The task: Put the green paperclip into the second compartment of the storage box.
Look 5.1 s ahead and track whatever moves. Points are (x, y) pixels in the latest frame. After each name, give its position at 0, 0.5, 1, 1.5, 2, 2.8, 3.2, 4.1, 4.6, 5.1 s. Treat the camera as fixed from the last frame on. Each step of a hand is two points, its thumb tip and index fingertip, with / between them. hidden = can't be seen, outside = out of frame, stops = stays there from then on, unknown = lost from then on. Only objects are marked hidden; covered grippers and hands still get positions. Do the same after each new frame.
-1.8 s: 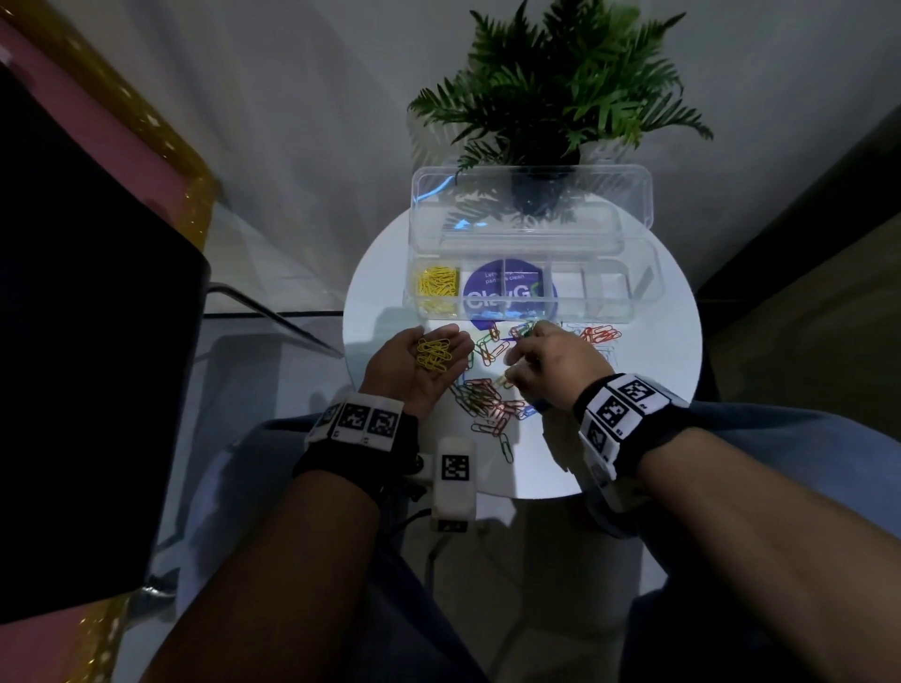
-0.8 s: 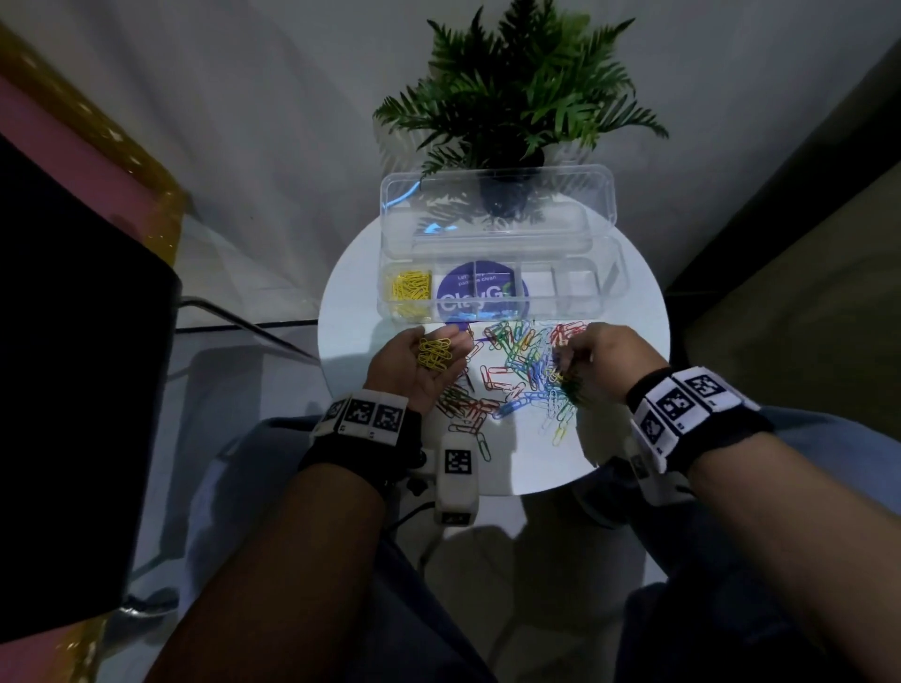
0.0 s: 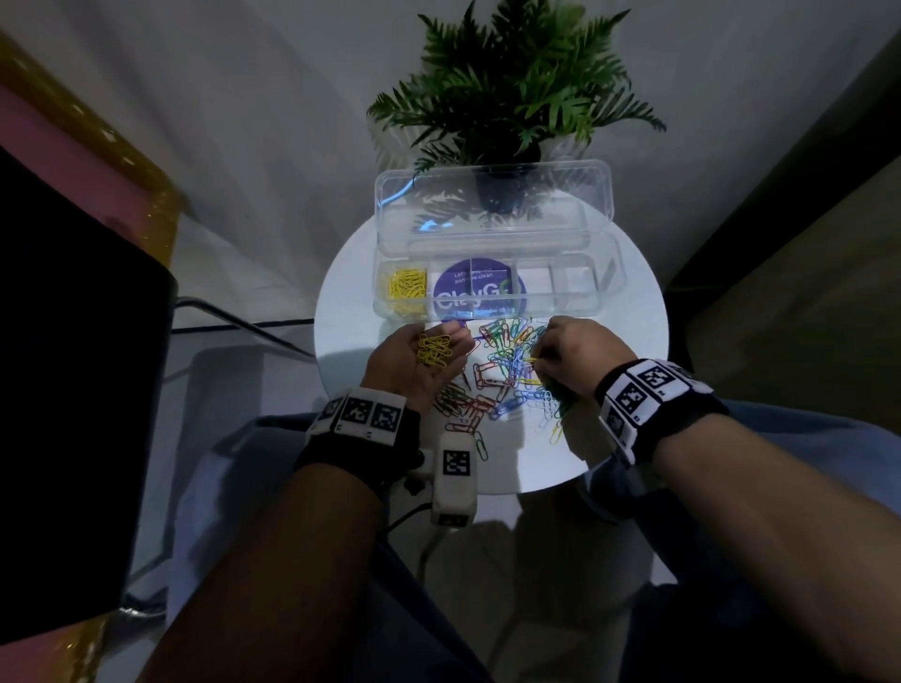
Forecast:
bunch of yellow paperclips: (434, 349) (432, 352) (431, 353) (430, 351) (428, 351) (431, 351) (455, 361) (439, 354) stops
yellow paperclip: hidden hidden hidden hidden hidden (513, 349) (477, 334) hidden hidden hidden
left hand: (425, 328)/(460, 327) (423, 329)/(460, 329) (423, 329)/(458, 329) (422, 330)/(457, 331) (420, 331)/(456, 330) (421, 330)/(454, 329) (449, 341)/(476, 339) (434, 337)/(466, 333) stops
right hand: (535, 361)/(533, 355) (531, 356)/(532, 352) (531, 344)/(531, 346) (530, 370)/(517, 366) (528, 337)/(524, 339) (522, 349)/(523, 351) (470, 344)/(461, 339) (525, 382)/(538, 383) (579, 343)/(575, 338) (584, 401)/(581, 392)

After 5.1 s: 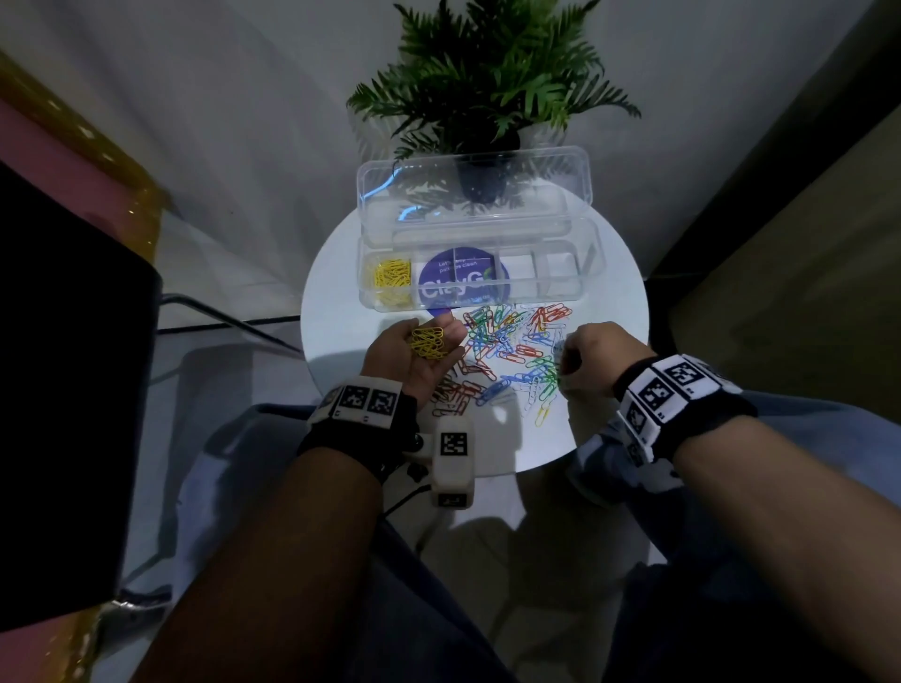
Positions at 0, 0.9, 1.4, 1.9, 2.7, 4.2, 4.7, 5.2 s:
right hand: (568, 383)/(565, 375) (432, 336)/(422, 330) (554, 407)/(545, 403) (534, 407)/(526, 399) (502, 368)/(505, 361) (512, 323)/(508, 321) (507, 335)/(505, 330) (451, 323)/(451, 328)

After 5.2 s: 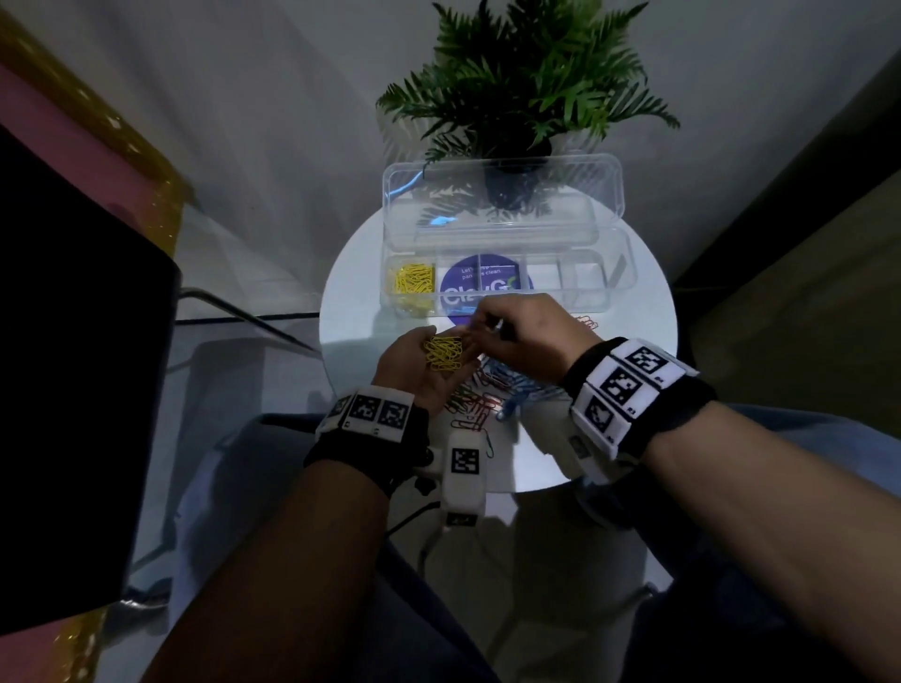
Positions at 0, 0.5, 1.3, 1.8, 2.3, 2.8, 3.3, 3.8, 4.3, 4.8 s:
bunch of yellow paperclips: (443, 351) (447, 348) (438, 355) (422, 364) (431, 358) stops
left hand: (439, 331)/(469, 330) (447, 327)/(470, 324) (432, 335)/(467, 337) (420, 341)/(451, 343) (425, 337)/(460, 338) (426, 336)/(461, 337) (425, 335)/(460, 336) (427, 335)/(462, 336) (427, 332)/(462, 332) (423, 331)/(456, 331)
right hand: (477, 334)/(476, 339) (472, 331)/(463, 328) (547, 341)/(534, 337) (550, 343)/(546, 340) (538, 342)/(525, 338) (549, 348)/(537, 341) (546, 351)/(538, 344) (531, 344)/(514, 334) (532, 341)/(511, 328) (531, 346)/(525, 338)

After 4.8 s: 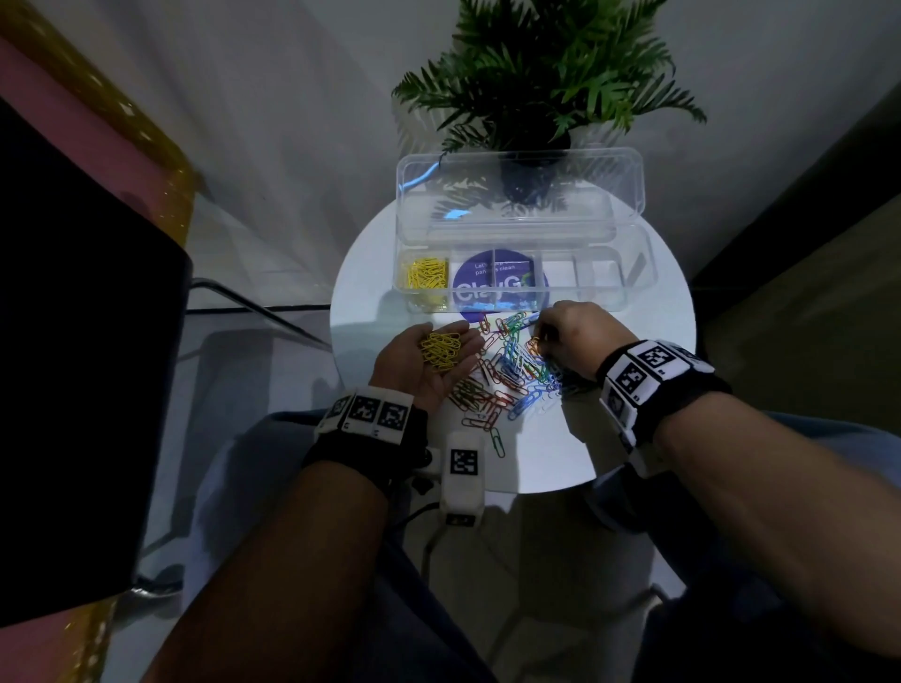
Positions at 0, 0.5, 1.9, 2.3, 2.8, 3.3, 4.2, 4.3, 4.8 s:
bunch of yellow paperclips: (441, 351) (421, 349) (426, 347) (429, 344) (413, 258) hidden hidden hidden hidden
yellow paperclip: hidden hidden (500, 317) (425, 328) hidden hidden hidden hidden hidden
left hand: (436, 327)/(469, 328) (415, 328)/(449, 326) (419, 326)/(452, 325) (437, 320)/(459, 314) (391, 217)/(419, 230) (410, 283)/(419, 278) (430, 359)/(433, 339) (424, 355)/(429, 350) (412, 335)/(414, 341)
right hand: (544, 344)/(539, 336) (542, 344)/(536, 336) (509, 321)/(510, 315) (439, 325)/(426, 319) (507, 292)/(497, 287) (503, 319)/(500, 321) (490, 357)/(481, 347) (486, 349)/(482, 344) (461, 369)/(463, 367)

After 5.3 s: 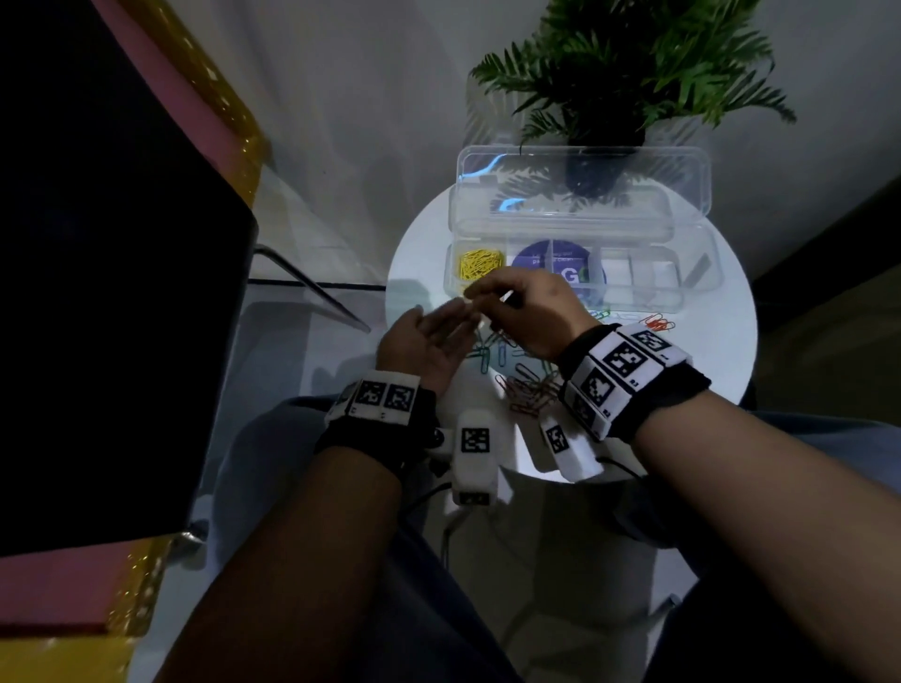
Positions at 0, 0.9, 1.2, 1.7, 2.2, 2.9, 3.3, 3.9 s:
bunch of green paperclips: hidden (424, 337) (440, 339) (428, 333) (402, 325) (461, 334) (485, 330) (474, 333)
green paperclip: hidden (470, 356) (470, 356) (470, 356) (477, 339) (488, 313) hidden hidden
left hand: (427, 309)/(465, 307) (411, 309)/(453, 307) (430, 310)/(463, 312) (408, 308)/(447, 305) (383, 302)/(421, 294) (443, 312)/(484, 311) (471, 309)/(509, 303) (457, 311)/(498, 307)
right hand: (479, 299)/(469, 296) (495, 328)/(485, 329) (455, 310)/(440, 308) (494, 329)/(498, 333) (462, 351)/(472, 356) (501, 312)/(487, 307) (528, 309)/(525, 311) (546, 422)/(550, 411)

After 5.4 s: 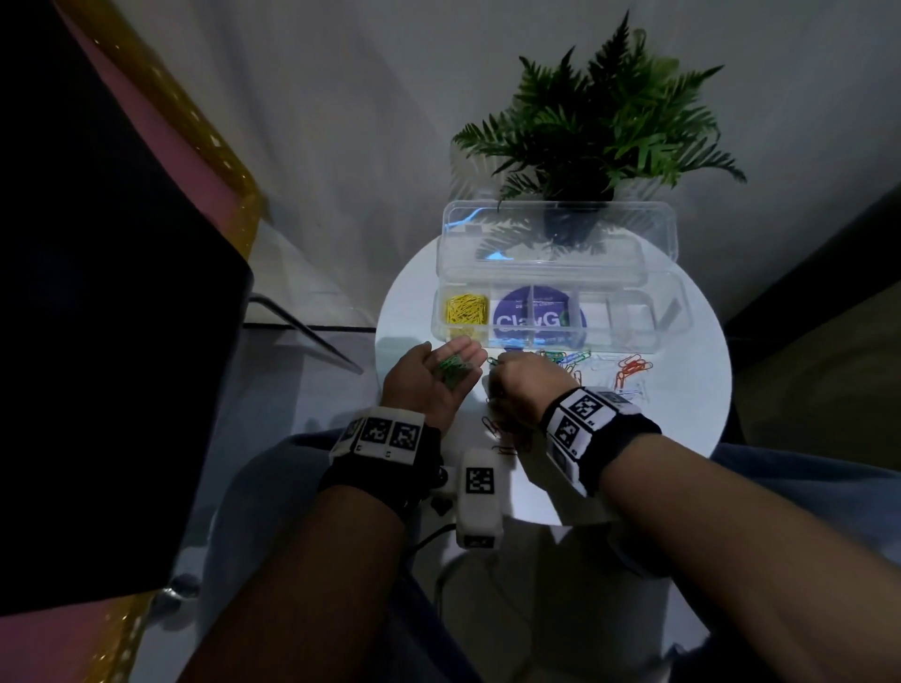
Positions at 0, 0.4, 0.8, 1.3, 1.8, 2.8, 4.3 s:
bunch of green paperclips: (452, 368) (453, 368) (467, 334) (484, 294) (511, 310) stops
left hand: (433, 345)/(473, 340) (436, 349)/(478, 344) (460, 355)/(477, 348) (481, 252)/(499, 270) (509, 355)/(506, 359) (440, 334)/(466, 341) (424, 362)/(462, 357)
right hand: (493, 395)/(495, 387) (499, 354)/(502, 357) (475, 368)/(462, 365) (570, 347)/(564, 347) (562, 392)/(548, 383) (514, 363)/(519, 362) (490, 371)/(501, 366)

